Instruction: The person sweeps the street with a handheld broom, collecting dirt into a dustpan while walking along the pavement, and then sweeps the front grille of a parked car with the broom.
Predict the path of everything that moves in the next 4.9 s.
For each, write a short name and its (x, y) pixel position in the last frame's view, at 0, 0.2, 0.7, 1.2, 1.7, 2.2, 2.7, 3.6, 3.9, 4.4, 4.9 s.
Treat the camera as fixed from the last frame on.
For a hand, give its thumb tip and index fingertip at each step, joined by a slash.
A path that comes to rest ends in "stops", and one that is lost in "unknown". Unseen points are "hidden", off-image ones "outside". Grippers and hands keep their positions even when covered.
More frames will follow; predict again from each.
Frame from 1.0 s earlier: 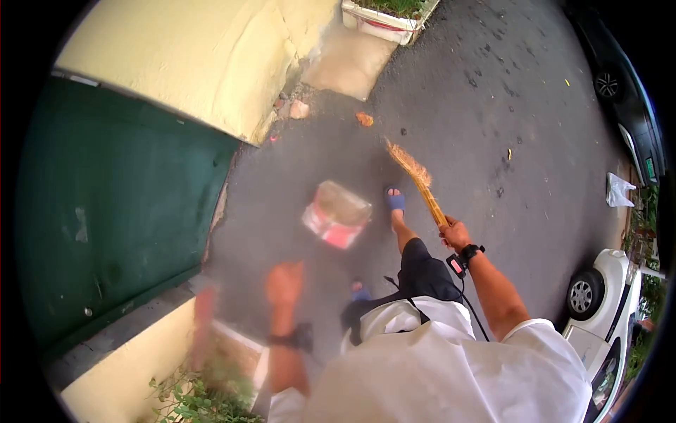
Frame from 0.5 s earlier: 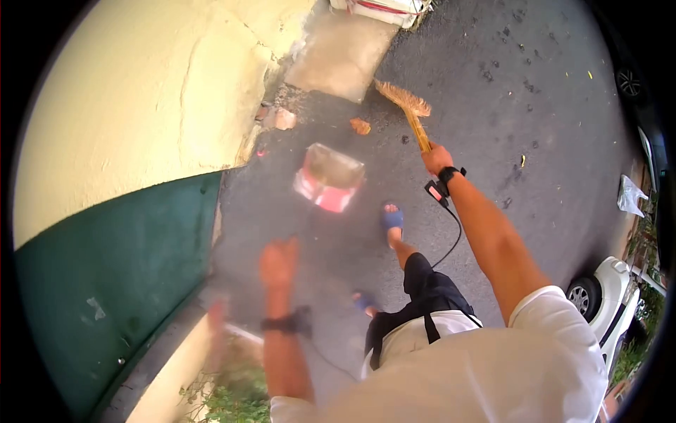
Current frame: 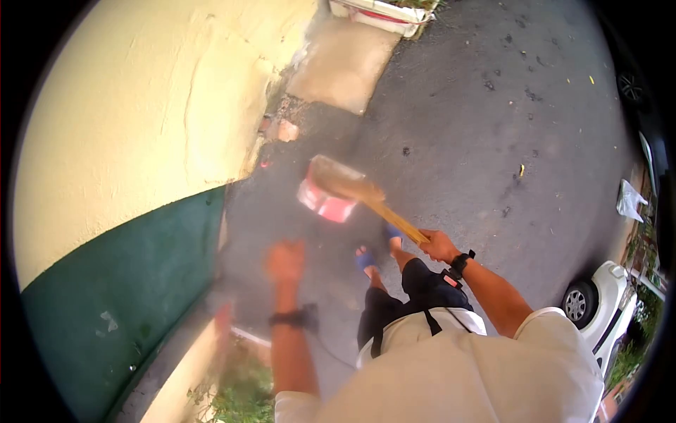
straw hand broom: (378, 205) (409, 207) (498, 235) (510, 263) (546, 233) (557, 186) (572, 142) (587, 158) (589, 221) (587, 239) (602, 211)
red long-handled dustpan: (331, 190) (334, 191) (359, 192) (431, 169) (557, 135) (578, 119) (578, 104) (592, 126) (607, 162) (620, 198) (616, 195)
left hand: (298, 242)/(289, 254) (301, 242)/(292, 250) (304, 241)/(290, 247) (369, 178)/(355, 185) (543, 111)/(533, 105) (571, 96)/(566, 89) (573, 90)/(565, 84) (595, 112)/(593, 108) (614, 139)/(613, 133) (626, 182)/(624, 177) (622, 176)/(622, 170)
right hand: (419, 245)/(414, 232) (446, 250)/(445, 237) (490, 283)/(486, 292) (499, 283)/(495, 286) (535, 257)/(533, 261) (551, 188)/(548, 190) (575, 167)/(571, 167) (592, 190)/(588, 188) (585, 235)/(582, 235) (584, 238)/(582, 239) (602, 225)/(597, 226)

